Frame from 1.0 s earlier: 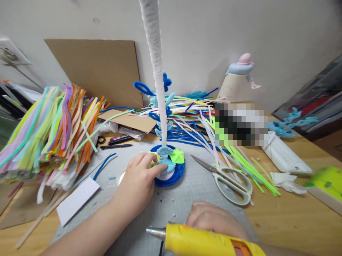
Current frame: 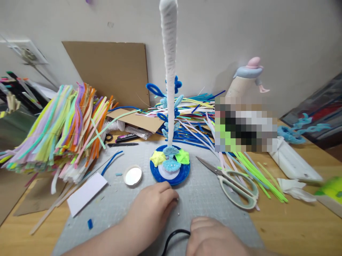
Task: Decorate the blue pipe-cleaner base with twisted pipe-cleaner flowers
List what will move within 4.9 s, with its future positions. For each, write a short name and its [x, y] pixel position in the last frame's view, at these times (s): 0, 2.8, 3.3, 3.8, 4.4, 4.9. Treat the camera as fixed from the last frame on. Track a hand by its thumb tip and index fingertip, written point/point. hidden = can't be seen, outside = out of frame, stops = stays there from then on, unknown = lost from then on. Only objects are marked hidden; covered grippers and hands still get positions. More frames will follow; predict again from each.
yellow hot glue gun: hidden [214, 211] [209, 215] [207, 216] [207, 215] [206, 214]
small pearl bead: [177, 201] [152, 194] [153, 200] stops
left hand: [173, 200]/[178, 202] [156, 194]/[152, 191] [157, 203]/[153, 203] [156, 204]/[155, 204] [157, 206]/[155, 205] [157, 203]/[154, 203]
right hand: outside [214, 228]/[197, 225] [211, 242]/[196, 237] [204, 235]/[194, 237] [205, 236]/[196, 239] unknown

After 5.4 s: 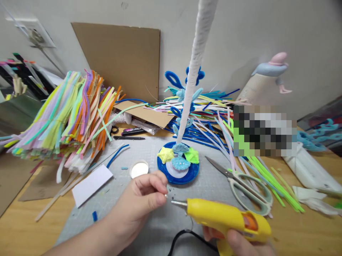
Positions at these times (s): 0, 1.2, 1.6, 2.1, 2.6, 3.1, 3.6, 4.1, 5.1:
yellow hot glue gun: [223, 218] outside outside [231, 250] [229, 242] [229, 242] [229, 244] [232, 235] [238, 220]
small pearl bead: [186, 215] [186, 215] [186, 215] [186, 215] [186, 215] [186, 215] [186, 215] [186, 213] [175, 189]
left hand: [169, 195]/[164, 196] [177, 160]/[182, 164] [178, 157]/[182, 160] [161, 170]/[178, 159] [162, 169]/[182, 162] [163, 170]/[182, 161] [162, 170]/[181, 159] [182, 211]/[188, 213] [179, 189]/[175, 192]
right hand: [228, 239]/[208, 241] outside outside outside/[222, 255] outside/[218, 254] outside/[217, 251] outside/[219, 252] outside [245, 247]/[213, 235]

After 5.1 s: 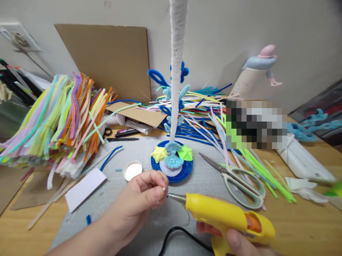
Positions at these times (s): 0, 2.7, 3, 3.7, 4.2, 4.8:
yellow hot glue gun: [224, 216] [231, 249] [227, 249] [222, 249] [222, 247] [220, 246]
small pearl bead: [164, 189] [157, 171] hidden hidden hidden hidden
left hand: [165, 189]/[164, 192] [159, 172]/[155, 173] [170, 165]/[169, 167] [170, 160]/[173, 164] [163, 163]/[173, 158] [160, 169]/[174, 163]
right hand: [229, 243]/[201, 233] outside outside outside outside outside

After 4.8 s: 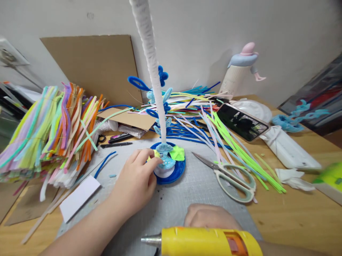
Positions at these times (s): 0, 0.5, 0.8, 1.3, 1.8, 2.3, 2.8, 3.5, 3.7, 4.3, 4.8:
yellow hot glue gun: [204, 242] [203, 242] [203, 241] [202, 235] [228, 234] [254, 233] [179, 219] [179, 215] stops
left hand: [150, 172]/[165, 164] [160, 170]/[165, 167] [161, 170]/[165, 168] [151, 167]/[157, 160] outside outside outside [155, 184]/[154, 172] [164, 173]/[156, 162] stops
right hand: outside/[195, 254] outside/[197, 255] outside outside/[185, 248] unknown

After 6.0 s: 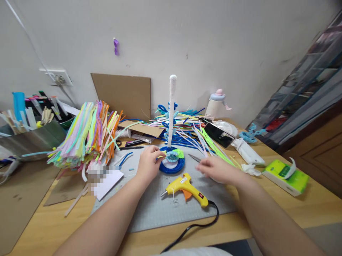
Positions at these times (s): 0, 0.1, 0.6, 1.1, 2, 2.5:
yellow hot glue gun: [185, 185] [185, 185] [233, 179] [223, 177] [208, 177] [209, 176]
left hand: [164, 157]/[166, 157] [165, 159]/[168, 158] [168, 161]/[171, 161] [168, 155]/[167, 156] [173, 157]/[172, 158] [173, 157]/[172, 158]
right hand: [195, 167]/[200, 174] [191, 190]/[195, 186] [227, 184]/[224, 187] [215, 182]/[210, 175] [199, 179]/[200, 185] [200, 177]/[201, 186]

